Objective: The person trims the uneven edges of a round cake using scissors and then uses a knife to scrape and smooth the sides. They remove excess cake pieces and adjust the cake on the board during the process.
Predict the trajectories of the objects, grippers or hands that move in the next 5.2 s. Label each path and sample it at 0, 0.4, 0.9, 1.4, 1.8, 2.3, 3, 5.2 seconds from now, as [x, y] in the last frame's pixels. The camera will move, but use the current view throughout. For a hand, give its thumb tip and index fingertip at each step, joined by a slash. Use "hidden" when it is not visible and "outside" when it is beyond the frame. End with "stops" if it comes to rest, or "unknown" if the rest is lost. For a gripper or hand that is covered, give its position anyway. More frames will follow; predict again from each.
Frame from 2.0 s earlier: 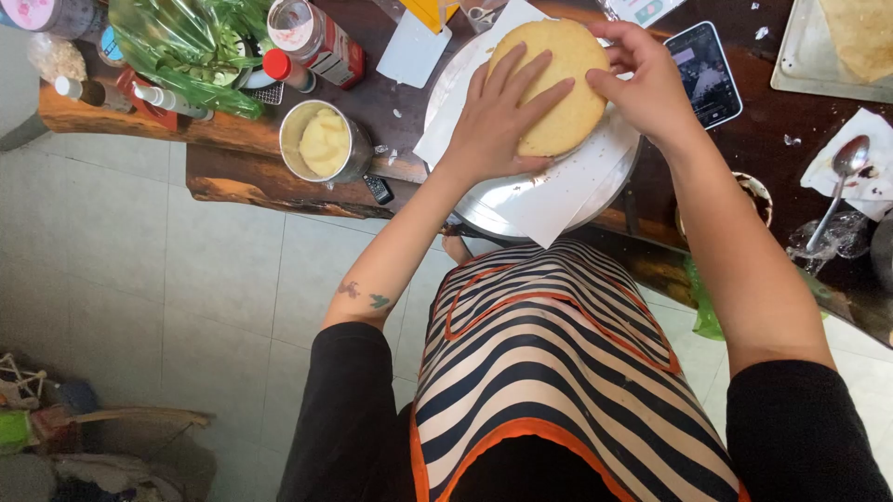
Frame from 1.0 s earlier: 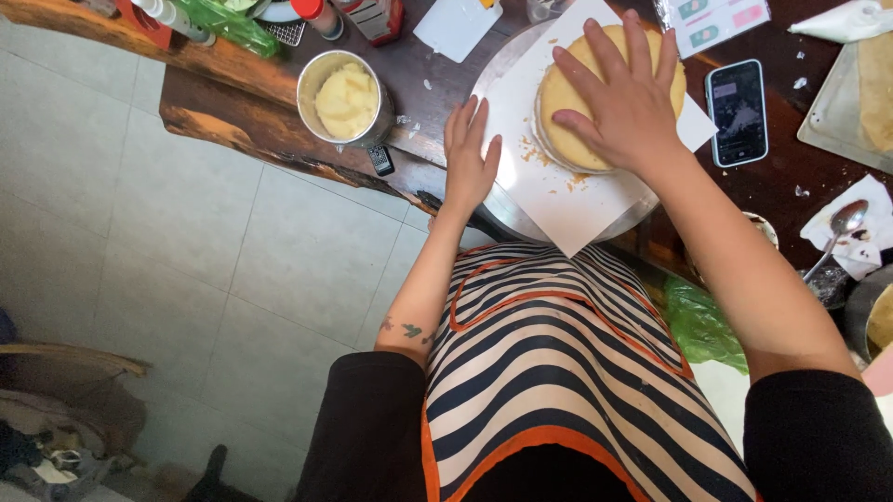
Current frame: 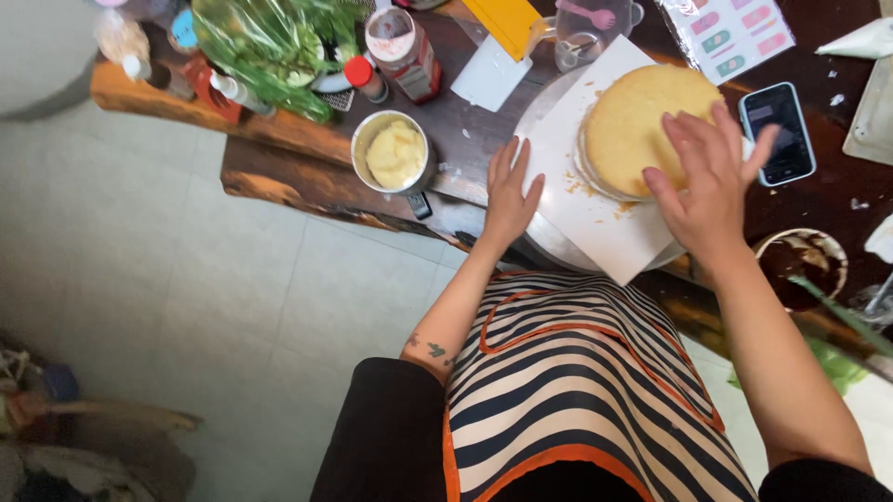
left hand: [540, 178]/[526, 141] [461, 243]/[457, 205] [440, 284]/[439, 249] [473, 370]/[473, 343] [513, 422]/[522, 393] [619, 431]/[640, 411] [699, 439]/[709, 429] outside
right hand: [645, 174]/[661, 129] [581, 201]/[611, 166] [580, 282]/[613, 253] [528, 436]/[532, 402] outside/[570, 486] outside outside unknown

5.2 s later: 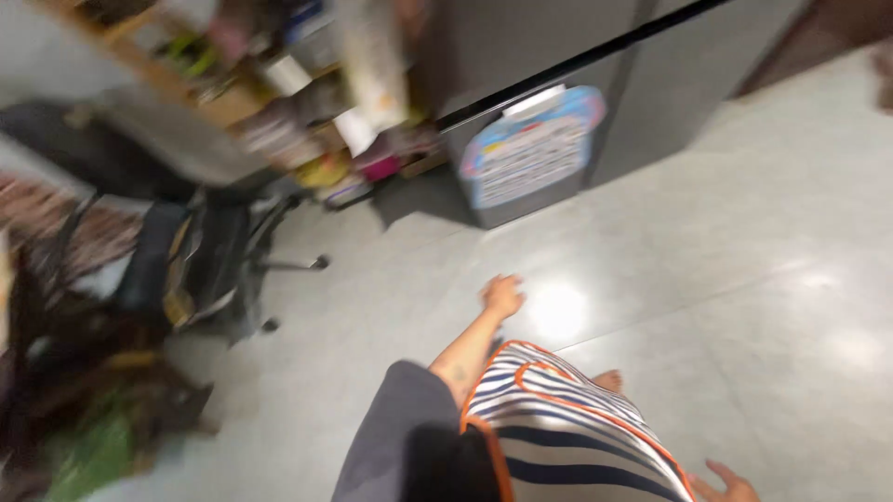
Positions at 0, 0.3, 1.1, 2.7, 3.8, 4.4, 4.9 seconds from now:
left hand: [520, 296]/[518, 280] [537, 300]/[528, 294] outside outside outside outside outside

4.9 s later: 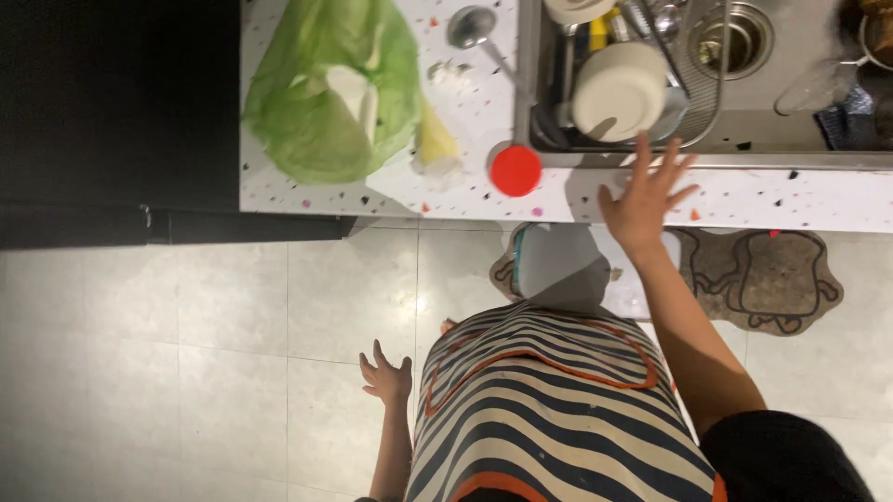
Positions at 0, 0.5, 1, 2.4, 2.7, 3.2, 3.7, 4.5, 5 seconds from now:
left hand: [408, 360]/[374, 342] [363, 496]/outside [394, 486]/[376, 501] outside outside outside outside unknown
right hand: [596, 194]/[636, 137] [430, 310]/[426, 269] [432, 260]/[428, 214] [215, 341]/[223, 328] [147, 356]/[154, 343] [87, 413]/[96, 409] unknown

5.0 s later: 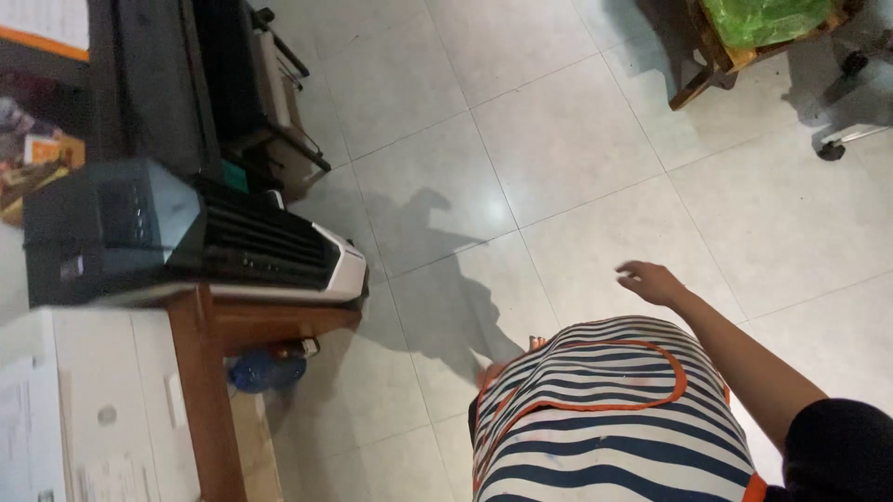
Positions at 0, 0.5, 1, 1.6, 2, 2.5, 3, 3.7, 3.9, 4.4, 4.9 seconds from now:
right hand: [616, 285]/[617, 276] [480, 192]/[477, 190] outside outside outside outside outside outside outside outside outside

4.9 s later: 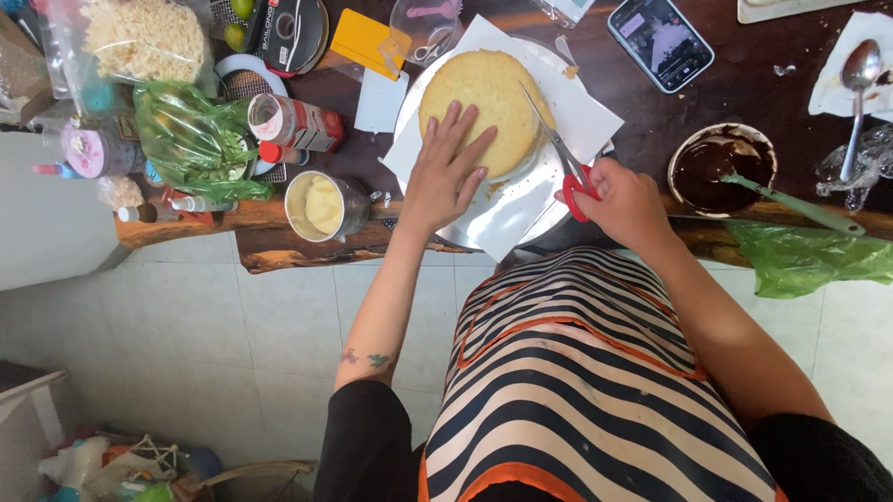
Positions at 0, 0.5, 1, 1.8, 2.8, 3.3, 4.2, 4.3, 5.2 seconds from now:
round yellow layered sponge cake: [480, 113] [476, 115] [475, 113] [480, 121] [481, 128] [483, 139] [482, 149] [482, 149] [477, 155]
red-handled scissors: [564, 153] [572, 161] [563, 145] [565, 149] [575, 158] [572, 162] [567, 169] [568, 172] [568, 177]
left hand: [486, 169]/[494, 129] [510, 154]/[493, 110] [508, 156]/[495, 112] [498, 170]/[504, 128] [530, 155]/[494, 104] [522, 178]/[509, 117] [507, 199]/[515, 137] [507, 196]/[514, 136] [520, 177]/[495, 120]
right hand: [572, 200]/[593, 191] [563, 206]/[592, 198] [570, 191]/[599, 180] [560, 203]/[597, 183] [587, 198]/[611, 192] [562, 218]/[603, 196] [572, 219]/[603, 207] [584, 217]/[607, 212] [569, 221]/[605, 220]

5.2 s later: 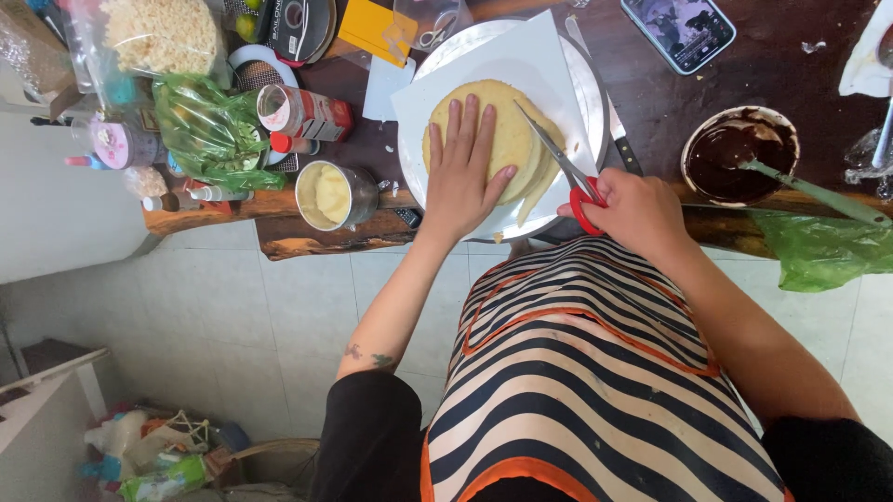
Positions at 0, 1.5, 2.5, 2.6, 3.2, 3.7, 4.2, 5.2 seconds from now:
round yellow layered sponge cake: [484, 142] [468, 142] [461, 133] [460, 131] [456, 125] [459, 120] [461, 116] [465, 108]
red-handled scissors: [567, 166] [546, 170] [531, 164] [532, 163] [531, 148] [527, 138] [536, 138] [542, 134]
left hand: [515, 167]/[489, 108] [481, 172]/[465, 118] [471, 170]/[466, 118] [468, 169]/[465, 118] [477, 150]/[450, 104] [470, 154]/[458, 102] [472, 138]/[447, 93] [483, 141]/[457, 90]
right hand: [567, 212]/[604, 211] [539, 225]/[587, 209] [521, 207]/[565, 196] [528, 206]/[569, 199] [527, 195]/[571, 183] [522, 194]/[570, 170] [537, 187]/[579, 170] [536, 189]/[582, 164]

